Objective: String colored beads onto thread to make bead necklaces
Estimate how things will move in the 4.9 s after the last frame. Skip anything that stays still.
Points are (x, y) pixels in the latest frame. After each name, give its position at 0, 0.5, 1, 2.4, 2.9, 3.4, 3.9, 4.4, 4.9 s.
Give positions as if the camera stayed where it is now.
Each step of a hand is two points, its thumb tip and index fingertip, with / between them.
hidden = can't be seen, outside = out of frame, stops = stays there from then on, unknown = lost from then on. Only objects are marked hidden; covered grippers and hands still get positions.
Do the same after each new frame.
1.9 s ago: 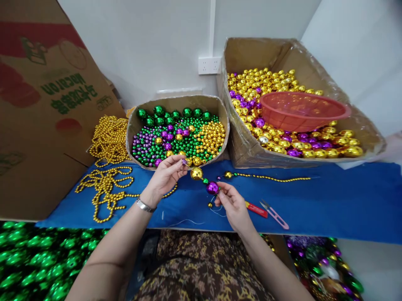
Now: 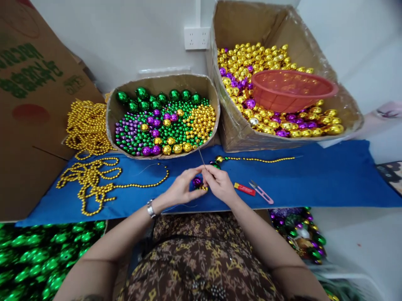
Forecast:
long beading needle: (202, 159) (371, 151) (221, 146) (201, 161) (198, 168) (199, 167) (197, 169) (197, 170) (200, 174)
large gold bead: (203, 187) (195, 177) (187, 168) stops
large green bead: hidden hidden hidden (171, 132) (178, 153) (177, 160) (175, 160) (172, 160) (188, 165)
left hand: (205, 192)/(206, 173) (193, 171)/(199, 167) (179, 149)/(180, 144) (167, 126)/(171, 122) (175, 153)/(177, 140) (177, 159)/(178, 146) (177, 162)/(177, 147) (174, 164)/(176, 147) (191, 171)/(189, 154)
right hand: (202, 171)/(193, 170) (303, 165)/(284, 159) (222, 167)/(215, 165) (212, 178)/(205, 174) (213, 185)/(205, 180) (215, 184)/(207, 179) (214, 185)/(206, 180) (217, 184)/(209, 180) (211, 184)/(204, 181)

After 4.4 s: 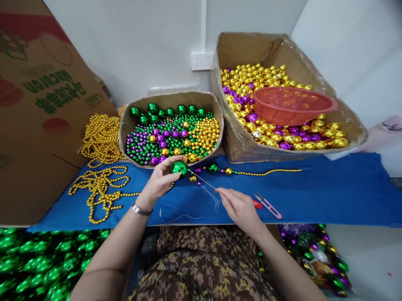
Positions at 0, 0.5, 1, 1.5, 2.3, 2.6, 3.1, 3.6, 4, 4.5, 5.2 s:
long beading needle: (202, 180) (205, 184) (206, 187) (206, 189) (210, 169) (213, 163) (206, 168) (204, 171) (203, 173) (203, 180) (207, 168)
large green bead: (179, 170) (194, 175) (193, 179) (192, 180) (214, 180) (218, 176) (214, 178) (211, 180) (210, 182) (207, 185) (209, 194)
small gold bead: hidden hidden hidden hidden hidden hidden (196, 155) (193, 160) (192, 162) (199, 176) (213, 188)
left hand: (181, 173)/(183, 158) (197, 181)/(195, 165) (200, 185)/(198, 165) (201, 188)/(197, 167) (199, 159)/(200, 150) (204, 146)/(207, 141) (195, 153)/(198, 152) (193, 159)/(195, 155) (192, 161)/(195, 156) (201, 176)/(199, 170) (189, 139)/(196, 143)
right hand: (222, 195)/(214, 190) (216, 195)/(209, 192) (217, 196)/(210, 192) (216, 197)/(210, 195) (220, 190)/(216, 195) (223, 188)/(219, 191) (222, 192)/(217, 193) (220, 192)/(215, 193) (220, 194)/(215, 194) (216, 194)/(212, 193) (214, 181)/(210, 185)

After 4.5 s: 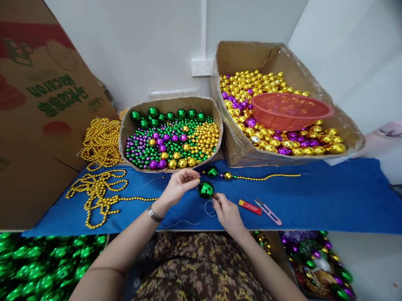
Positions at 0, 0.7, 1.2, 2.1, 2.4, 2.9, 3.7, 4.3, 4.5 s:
long beading needle: (202, 185) (206, 173) (208, 172) (351, 132) (206, 184) (197, 193) (202, 194) (203, 181) (202, 181)
large green bead: (206, 191) (208, 199) (206, 195) (192, 180) (192, 185) stops
small gold bead: (198, 181) (211, 194) (211, 193) (211, 195) (210, 196) (210, 196) (210, 196) hidden hidden
large purple bead: hidden (182, 137) (189, 138) (191, 192) (182, 177) (180, 172) (188, 178) (210, 191) (209, 191)
left hand: (200, 181)/(198, 175) (188, 144)/(195, 148) (194, 143)/(193, 137) (196, 195)/(197, 188) (179, 170)/(185, 168) (177, 167)/(178, 166) (192, 181)/(186, 172) (181, 148)/(182, 145) (177, 146)/(179, 144)
right hand: (215, 199)/(211, 198) (213, 186)/(209, 190) (214, 188)/(211, 189) (290, 178)/(288, 177) (219, 204)/(215, 205) (213, 210)/(208, 212) (212, 204)/(208, 205) (217, 201)/(213, 202) (217, 199)/(213, 201)

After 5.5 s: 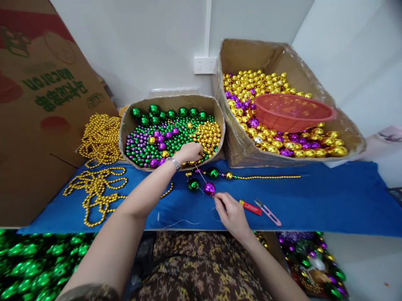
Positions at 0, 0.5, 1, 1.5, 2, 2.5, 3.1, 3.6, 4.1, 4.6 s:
long beading needle: (202, 176) (205, 176) (204, 177) (206, 173) (202, 172) (202, 174) (209, 184) (215, 180) (209, 181) (204, 184)
large purple bead: (209, 189) (211, 188) (211, 189) (213, 186) (211, 188) (210, 188) (212, 190) (218, 191) (213, 191) (210, 195)
small green bead: hidden (195, 155) (196, 161) (209, 178) (206, 179) (205, 179) (208, 183) (215, 183) (210, 183) (205, 187)
large gold bead: hidden hidden hidden hidden (191, 151) (195, 160) (205, 174) (212, 173) (206, 174) (200, 178)
left hand: (200, 158)/(201, 157) (194, 152)/(196, 151) (196, 160)/(195, 157) (191, 149)/(190, 142) (186, 146)/(190, 144) (191, 154)/(194, 151) (204, 173)/(204, 166) (167, 141)/(168, 140) (147, 157)/(151, 157) (149, 147)/(150, 145)
right hand: (217, 198)/(213, 199) (218, 198)/(214, 198) (218, 199)/(213, 200) (220, 196)/(216, 197) (218, 198)/(213, 198) (217, 198)/(213, 199) (215, 197)/(215, 190) (220, 198)/(222, 186) (217, 199)/(218, 187) (215, 202)/(213, 190)

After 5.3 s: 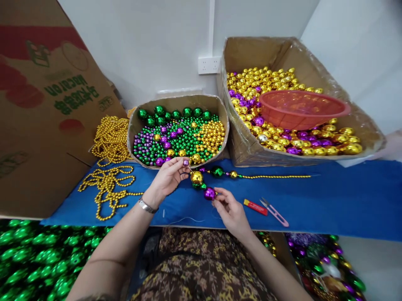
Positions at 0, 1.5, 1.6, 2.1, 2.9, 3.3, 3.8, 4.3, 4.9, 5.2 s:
long beading needle: (202, 184) (215, 166) (226, 169) (342, 156) (234, 159) (228, 157) (212, 167) (205, 176) (209, 179) (210, 166)
large green bead: (199, 182) (199, 182) (199, 182) (187, 175) stops
large purple bead: (209, 194) hidden (217, 204) (205, 197) (189, 189) stops
large gold bead: (197, 179) (217, 202) (214, 201) (201, 199) (185, 197) stops
small purple bead: (186, 162) hidden hidden hidden (195, 198) stops
large green bead: hidden hidden hidden hidden hidden (211, 107) (193, 142) (193, 151) (203, 165) (215, 169)
left hand: (186, 160)/(188, 160) (223, 211)/(225, 202) (223, 210)/(225, 204) (189, 193)/(190, 185) (212, 114)/(209, 108) (212, 107)/(210, 106) (189, 142)/(192, 137) (190, 150)/(191, 148) (208, 177)/(200, 159) (205, 152)/(206, 150)
right hand: (216, 200)/(213, 189) (218, 179)/(212, 181) (231, 175)/(223, 176) (339, 152)/(326, 158) (237, 174)/(229, 173) (233, 172)/(226, 170) (223, 184)/(217, 179) (219, 193)/(212, 189) (217, 189)/(210, 189) (222, 186)/(218, 188)

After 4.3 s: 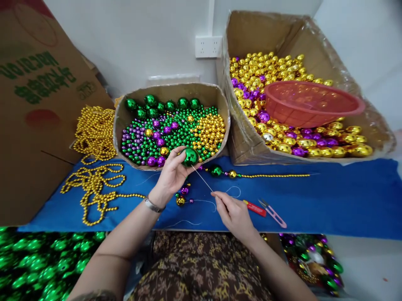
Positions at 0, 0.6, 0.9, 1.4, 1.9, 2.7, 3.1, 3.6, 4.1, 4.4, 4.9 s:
long beading needle: (202, 179) (207, 182) (208, 168) (212, 166) (208, 169) (207, 174) (201, 177) (202, 174) (202, 174) (203, 177) (202, 180)
large green bead: (190, 156) (202, 174) (215, 176) (222, 175) (219, 178) (213, 195) stops
large purple bead: hidden hidden hidden hidden hidden (160, 142) (162, 141) (186, 155) (186, 157) (189, 161) (190, 163)
left hand: (185, 152)/(186, 148) (206, 182)/(197, 160) (202, 151)/(204, 148) (204, 144)/(204, 141) (201, 154)/(202, 153) (197, 161)/(200, 162) (168, 140)/(167, 136) (191, 162)/(190, 147) (189, 159)/(191, 147) (189, 165)/(199, 155) (191, 169)/(197, 158)
right hand: (218, 199)/(210, 194) (215, 194)/(208, 193) (221, 191)/(216, 192) (225, 190)/(220, 191) (223, 192)/(218, 192) (214, 188)/(207, 186) (212, 190)/(206, 186) (216, 192)/(209, 186) (217, 193)/(210, 186) (215, 192)/(208, 188) (213, 194)/(205, 191)

